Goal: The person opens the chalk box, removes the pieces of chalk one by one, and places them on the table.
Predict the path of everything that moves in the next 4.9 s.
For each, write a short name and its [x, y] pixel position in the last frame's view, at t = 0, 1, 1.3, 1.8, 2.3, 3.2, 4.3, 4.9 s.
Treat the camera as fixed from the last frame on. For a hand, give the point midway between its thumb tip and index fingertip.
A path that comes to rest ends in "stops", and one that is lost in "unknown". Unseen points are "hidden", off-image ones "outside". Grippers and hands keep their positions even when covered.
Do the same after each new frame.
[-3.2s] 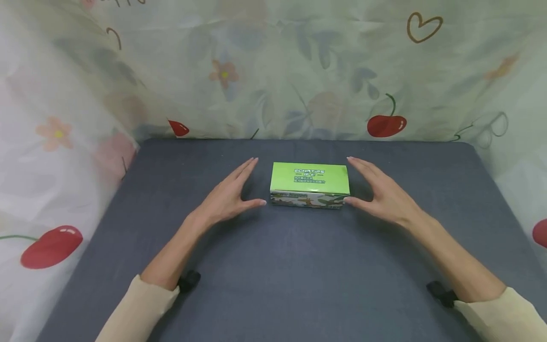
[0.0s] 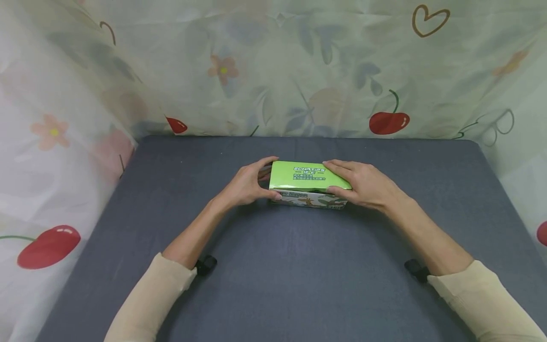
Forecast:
right hand: [324, 178] [334, 174] [342, 177] [349, 175] [354, 166] [347, 161] [340, 171] [340, 173]

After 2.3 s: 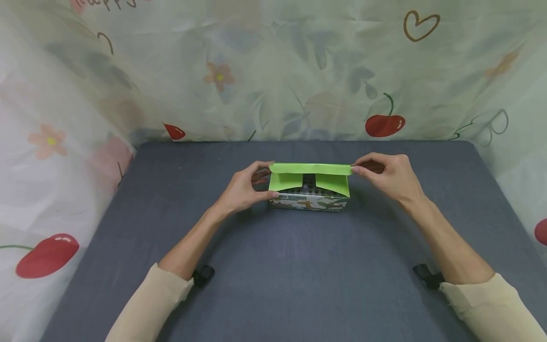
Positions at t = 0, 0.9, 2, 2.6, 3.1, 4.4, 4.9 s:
left hand: [276, 180] [277, 170] [281, 175] [282, 176] [283, 175] [281, 169] [273, 164]
right hand: [350, 169] [343, 164] [337, 173] [337, 175] [335, 178] [343, 173] [349, 169]

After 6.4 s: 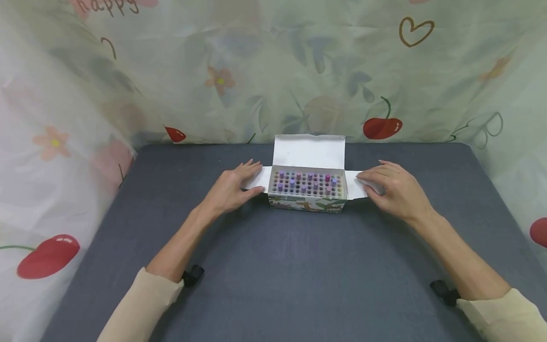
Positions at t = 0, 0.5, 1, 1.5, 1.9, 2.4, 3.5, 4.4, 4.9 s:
lavender chalk stick: [333, 183] [333, 183] [333, 183] [334, 183] [333, 182] [335, 180] [333, 178] [300, 215] [288, 234]
left hand: [263, 177] [272, 179] [276, 176] stops
right hand: [359, 183] [355, 185] [347, 180] [335, 182] [332, 183] [333, 180] [336, 167] [304, 197] [291, 214]

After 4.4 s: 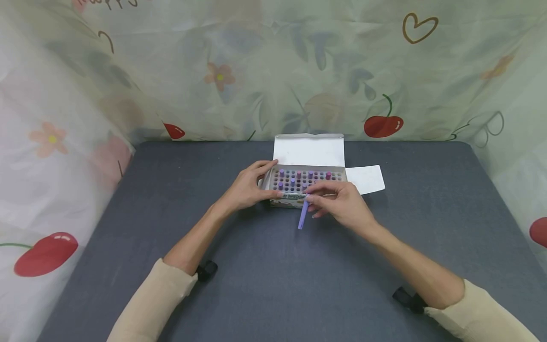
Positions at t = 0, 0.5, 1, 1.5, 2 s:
lavender chalk stick: [303, 214] [290, 233] [290, 240] [279, 241] [279, 241]
right hand: [305, 196] [291, 212] [290, 220] [290, 221] [297, 211]

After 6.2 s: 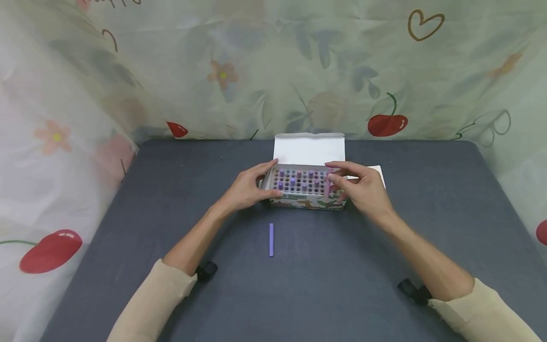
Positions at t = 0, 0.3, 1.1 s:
pink chalk stick: [327, 185] [321, 193] [304, 219]
right hand: [326, 172] [319, 179] [302, 205]

